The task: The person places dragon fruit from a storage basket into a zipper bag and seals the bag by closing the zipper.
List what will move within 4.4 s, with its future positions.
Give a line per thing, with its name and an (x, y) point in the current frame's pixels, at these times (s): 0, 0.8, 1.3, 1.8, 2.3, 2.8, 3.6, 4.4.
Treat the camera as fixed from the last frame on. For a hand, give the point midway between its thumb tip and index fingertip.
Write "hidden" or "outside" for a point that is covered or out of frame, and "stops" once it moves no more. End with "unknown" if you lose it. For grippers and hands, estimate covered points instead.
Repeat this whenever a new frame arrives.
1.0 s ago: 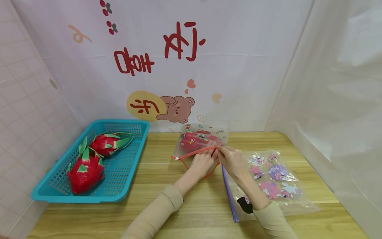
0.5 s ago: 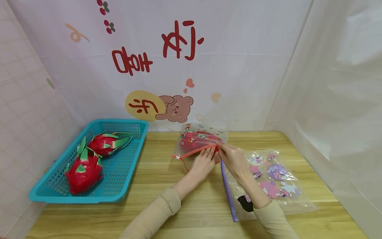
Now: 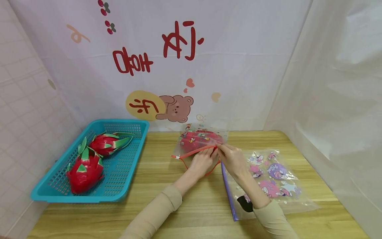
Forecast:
clear bag with red zipper: (201, 142) (203, 146) stops
left hand: (215, 155) (194, 159) (175, 159) (174, 160) (177, 167) (171, 167) stops
right hand: (218, 148) (218, 152) (217, 169) (223, 166) (229, 167) (207, 168) (176, 165) (200, 166)

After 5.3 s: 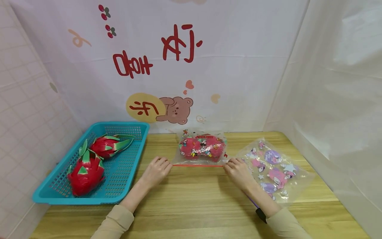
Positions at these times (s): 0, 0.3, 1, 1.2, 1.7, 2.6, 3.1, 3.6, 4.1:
clear bag with red zipper: (201, 149) (200, 149) (201, 149) (202, 148) (201, 149) (201, 147) (220, 147) (243, 146) (255, 144)
red dragon fruit: (214, 147) (214, 147) (214, 147) (214, 147) (211, 146) (210, 144) (229, 143) (253, 142) (264, 142)
left hand: (170, 165) (169, 165) (169, 166) (169, 166) (140, 164) stops
right hand: (225, 168) (231, 168) (233, 165) (226, 165) (204, 154) (205, 147) (225, 144) (251, 143) (265, 142)

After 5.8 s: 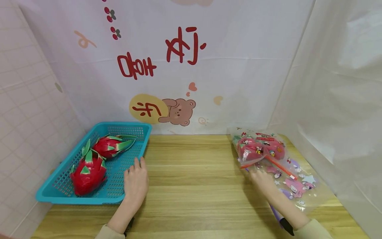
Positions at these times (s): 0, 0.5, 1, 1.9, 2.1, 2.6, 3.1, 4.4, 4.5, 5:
clear bag with purple zipper: (286, 185) (290, 183) (279, 168) (197, 139) (183, 151) stops
left hand: (142, 164) (140, 165) (141, 165) (141, 166) (141, 166) (143, 165) (161, 165) (171, 165) (171, 165) (179, 163)
right hand: (255, 173) (259, 165) (270, 138) (203, 135) (192, 151) (187, 164) (188, 160) stops

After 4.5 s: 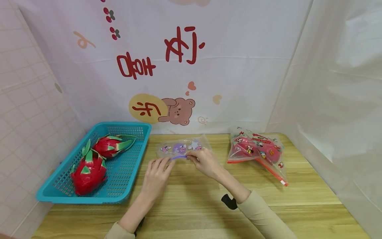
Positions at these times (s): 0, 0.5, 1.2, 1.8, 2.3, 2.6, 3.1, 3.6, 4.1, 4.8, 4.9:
clear bag with purple zipper: (184, 149) (184, 148) (184, 148) (186, 154) (188, 154) (191, 154) stops
left hand: (171, 164) (179, 162) (181, 157) (182, 172) (185, 174) (187, 178) (181, 175) (183, 180) (187, 179) stops
right hand: (187, 158) (187, 158) (185, 157) (194, 152) (202, 155) (203, 147) stops

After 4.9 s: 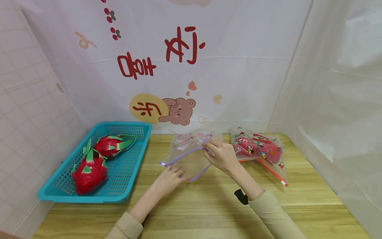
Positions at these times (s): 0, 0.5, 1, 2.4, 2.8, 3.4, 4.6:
red dragon fruit with green leaves: (90, 173) (90, 173) (90, 173) (91, 174) (91, 173) (91, 172) (124, 142)
left hand: (186, 178) (187, 180) (186, 184) (91, 152) unknown

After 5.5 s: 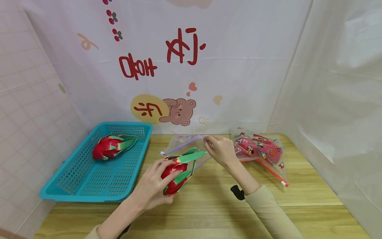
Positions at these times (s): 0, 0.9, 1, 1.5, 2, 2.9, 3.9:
clear bag with purple zipper: (187, 146) (191, 148) (190, 148) (192, 148) (194, 148) stops
red dragon fruit with green leaves: (177, 174) (179, 174) (181, 172) (183, 171) (182, 172) (183, 170) (190, 174)
left hand: (178, 184) (184, 181) (185, 180) (189, 178) (194, 179) stops
right hand: (205, 141) (203, 146) (202, 147) (199, 151) (196, 153) stops

